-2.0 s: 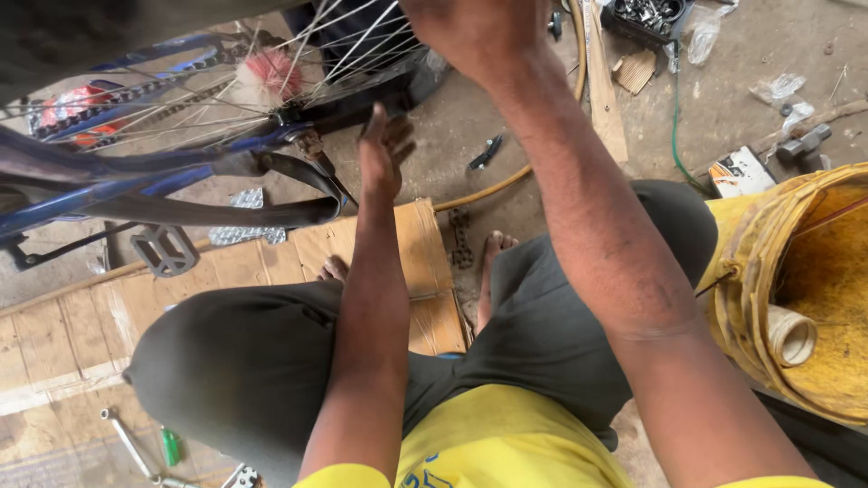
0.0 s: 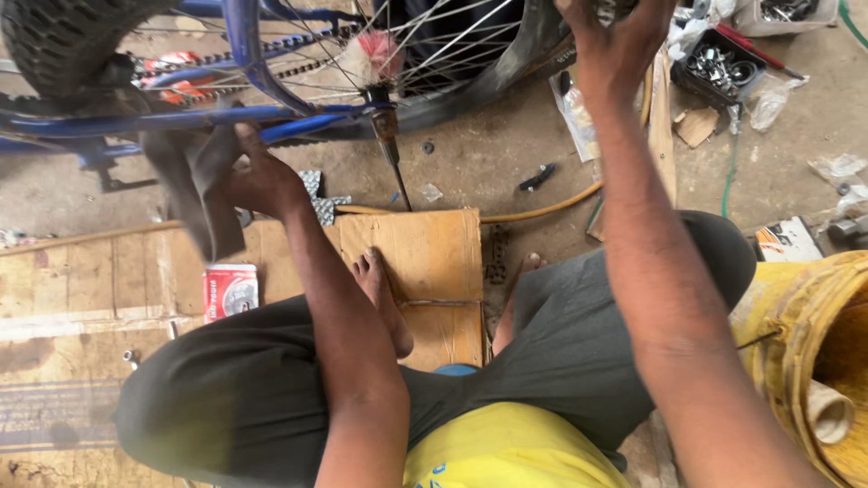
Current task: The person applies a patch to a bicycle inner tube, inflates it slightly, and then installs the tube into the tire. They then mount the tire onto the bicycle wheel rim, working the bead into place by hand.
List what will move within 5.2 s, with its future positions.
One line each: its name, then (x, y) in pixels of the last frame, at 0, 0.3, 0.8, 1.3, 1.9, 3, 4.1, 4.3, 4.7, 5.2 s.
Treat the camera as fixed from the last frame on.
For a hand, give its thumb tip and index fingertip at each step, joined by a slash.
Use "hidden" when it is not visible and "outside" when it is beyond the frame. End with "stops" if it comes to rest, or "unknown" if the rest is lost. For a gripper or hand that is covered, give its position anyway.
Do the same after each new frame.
black rubber inner tube: (203, 183) (215, 173) (250, 177) (457, 129) (295, 160) (400, 135) (433, 144) stops
left hand: (236, 131)/(230, 131) (260, 126)/(268, 126) (277, 128)/(297, 133) (238, 183)/(239, 168) (242, 166)/(234, 159) (269, 123)/(258, 126) (305, 89)/(293, 93) (307, 93)/(285, 96) (356, 108)/(348, 102) (337, 116)/(331, 107)

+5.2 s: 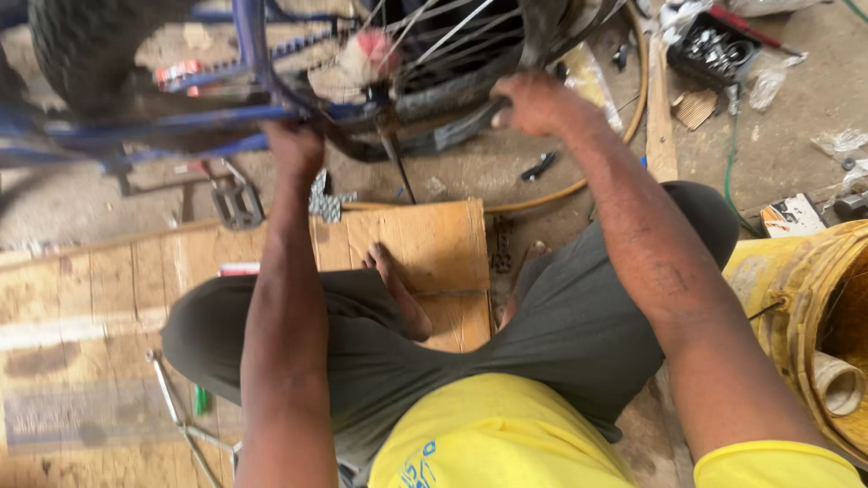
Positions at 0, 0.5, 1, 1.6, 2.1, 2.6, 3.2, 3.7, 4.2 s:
black rubber inner tube: (427, 142) (418, 149) (410, 152) (419, 157) (359, 182) (510, 114) (451, 151) (433, 155) (383, 175)
black knobby bicycle tire: (556, 27) (556, 27) (556, 27) (556, 27) outside outside outside outside hidden
left hand: (328, 119)/(322, 110) (288, 104)/(266, 99) (279, 131)/(287, 123) (294, 139)/(274, 139) (535, 23)/outside (503, 28)/outside (568, 50)/(564, 30) (522, 79)/(523, 50) (562, 73)/(564, 45)
right hand: (496, 128)/(496, 103) (490, 128)/(490, 102) (483, 134)/(486, 109) (558, 93)/(575, 79) (550, 18)/outside (563, 37)/outside (578, 44)/outside (515, 43)/outside unknown

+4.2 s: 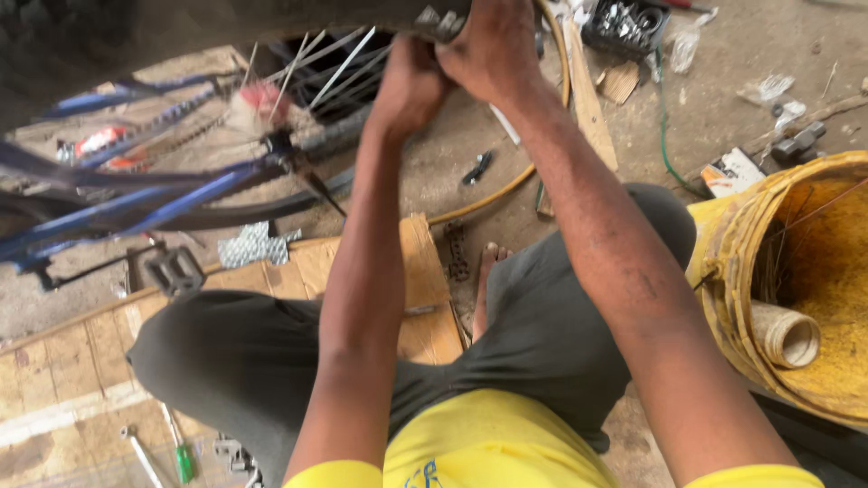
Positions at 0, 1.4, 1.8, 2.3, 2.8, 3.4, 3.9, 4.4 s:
black rubber inner tube: (312, 198) (354, 155) (409, 78) (405, 88) (339, 178) (392, 119) (387, 122) (391, 82)
black knobby bicycle tire: hidden outside (235, 3) (254, 3) outside outside (242, 5) outside
left hand: (463, 66)/(460, 37) (422, 95)/(416, 74) (335, 40)/(294, 25) (365, 54)/(341, 45) (403, 26)/(396, 10) (175, 82)/(188, 45) (294, 37)/(251, 13) (161, 21)/outside

